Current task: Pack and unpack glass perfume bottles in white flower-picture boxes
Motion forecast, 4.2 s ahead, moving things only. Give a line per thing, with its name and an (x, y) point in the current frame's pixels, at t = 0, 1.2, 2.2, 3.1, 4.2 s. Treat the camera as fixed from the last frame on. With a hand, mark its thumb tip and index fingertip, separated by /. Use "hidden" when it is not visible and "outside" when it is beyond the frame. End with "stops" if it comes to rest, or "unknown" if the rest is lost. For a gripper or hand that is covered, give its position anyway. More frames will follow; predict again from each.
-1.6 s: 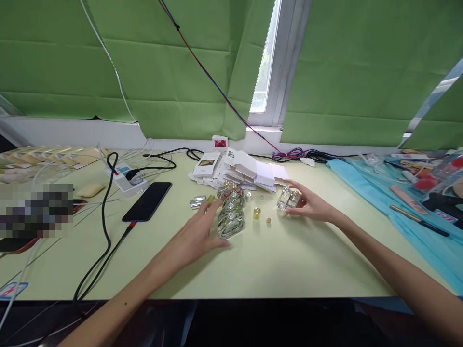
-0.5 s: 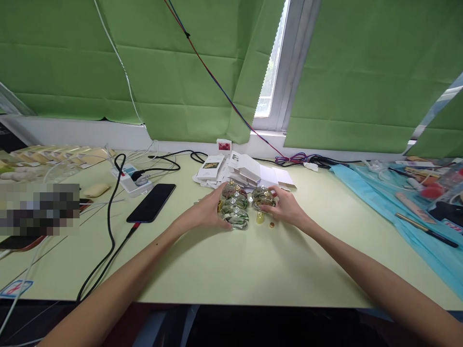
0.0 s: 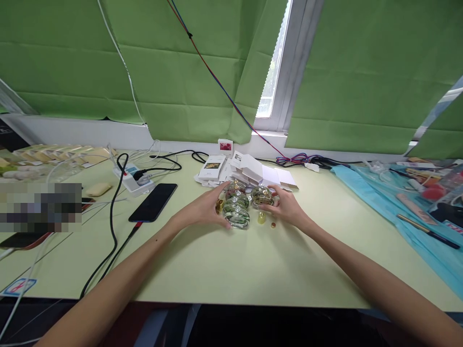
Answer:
left hand: (233, 228)/(232, 181) (190, 185)/(193, 185) (195, 196)/(199, 198) (195, 194)/(199, 199) (216, 199)/(218, 202)
right hand: (260, 206)/(265, 188) (295, 190)/(297, 185) (291, 201)/(289, 196) (291, 200)/(288, 196) (248, 213)/(245, 206)

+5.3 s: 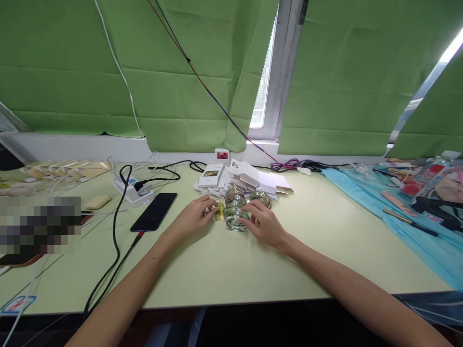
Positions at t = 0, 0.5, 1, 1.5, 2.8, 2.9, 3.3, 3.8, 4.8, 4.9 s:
white box with yellow flower picture: (212, 175) (212, 175) (213, 171) (209, 164) (250, 208) (251, 208) (253, 209) (251, 214) (241, 218) (240, 216)
left hand: (216, 208)/(219, 211) (209, 193)/(209, 194) (222, 174)/(202, 169) (217, 170)/(200, 160) (249, 231)/(236, 197) (250, 234)/(235, 197) (254, 238)/(237, 194) (233, 216)/(232, 191) (239, 210)/(227, 187) (238, 206)/(224, 187)
right hand: (241, 219)/(240, 214) (242, 217)/(240, 211) (242, 221)/(237, 220) (242, 222)/(237, 222) (268, 219)/(260, 203) (267, 222)/(258, 204) (264, 224)/(252, 212) (266, 221)/(248, 209) (260, 210)/(253, 201) (261, 208)/(262, 192)

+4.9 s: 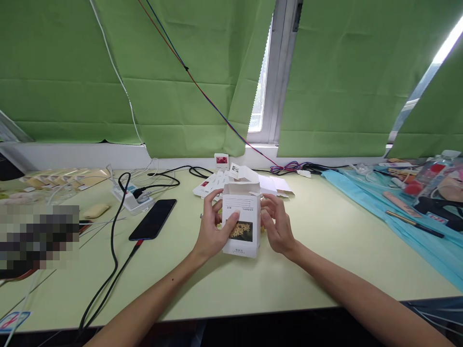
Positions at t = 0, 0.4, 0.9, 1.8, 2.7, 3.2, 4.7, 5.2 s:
white box with yellow flower picture: (241, 222) (246, 224) (246, 224) (249, 230) (249, 231) (247, 232) (242, 234) (242, 235)
left hand: (239, 212)/(224, 192) (244, 219)/(229, 195) (244, 220)/(232, 196) (188, 206)/(183, 204) (193, 209)/(187, 204) (215, 202)/(218, 203) (231, 215)/(227, 205) (229, 210)/(228, 204)
right hand: (263, 213)/(262, 196) (260, 217)/(264, 198) (260, 216)/(262, 200) (263, 212)/(263, 199) (262, 215)/(261, 201) (261, 217)/(260, 203) (254, 221)/(253, 199) (254, 219)/(252, 199)

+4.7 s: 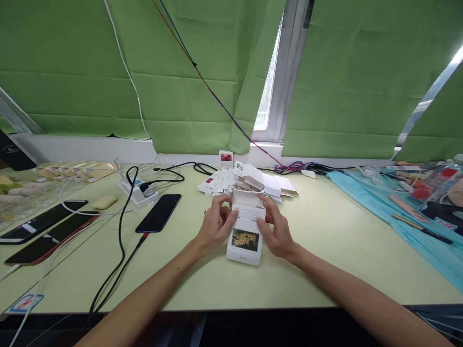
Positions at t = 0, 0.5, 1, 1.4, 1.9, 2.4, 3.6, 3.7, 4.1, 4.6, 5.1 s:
left hand: (235, 212)/(231, 201) (233, 207)/(233, 201) (235, 205)/(237, 207) (235, 206)/(237, 209) (236, 205)/(236, 207) (234, 205)/(234, 201) (236, 205)/(236, 207) (235, 205)/(236, 207) (235, 206)/(229, 205) (234, 205)/(233, 203) (236, 206)/(236, 207)
right hand: (258, 219)/(258, 197) (258, 217)/(257, 197) (258, 217)/(258, 200) (258, 218)/(258, 205) stops

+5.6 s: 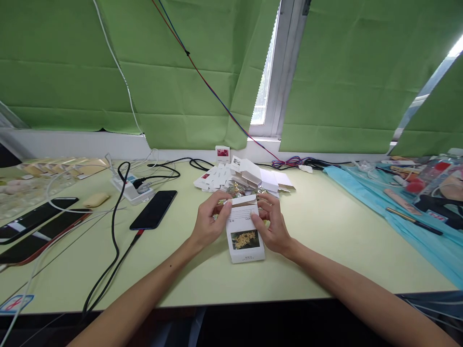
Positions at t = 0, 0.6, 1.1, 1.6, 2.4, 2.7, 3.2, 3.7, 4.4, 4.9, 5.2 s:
right hand: (252, 215)/(257, 197) (252, 214)/(255, 193) (253, 214)/(250, 197) (252, 215)/(250, 196) (252, 215)/(247, 202) (252, 214)/(247, 202) (251, 215)/(246, 203) (252, 215)/(247, 202) (253, 215)/(248, 202) (255, 214)/(248, 201) (255, 213)/(251, 194)

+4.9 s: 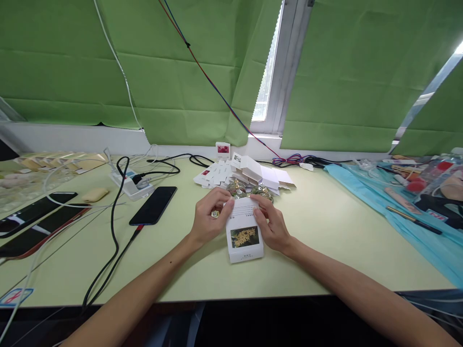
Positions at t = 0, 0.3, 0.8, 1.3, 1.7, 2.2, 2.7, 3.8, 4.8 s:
left hand: (234, 201)/(232, 208) (234, 200)/(232, 208) (234, 201)/(237, 200) (239, 205)/(243, 195) (238, 204)/(245, 195) (238, 205)/(245, 197) (241, 207)/(249, 199) stops

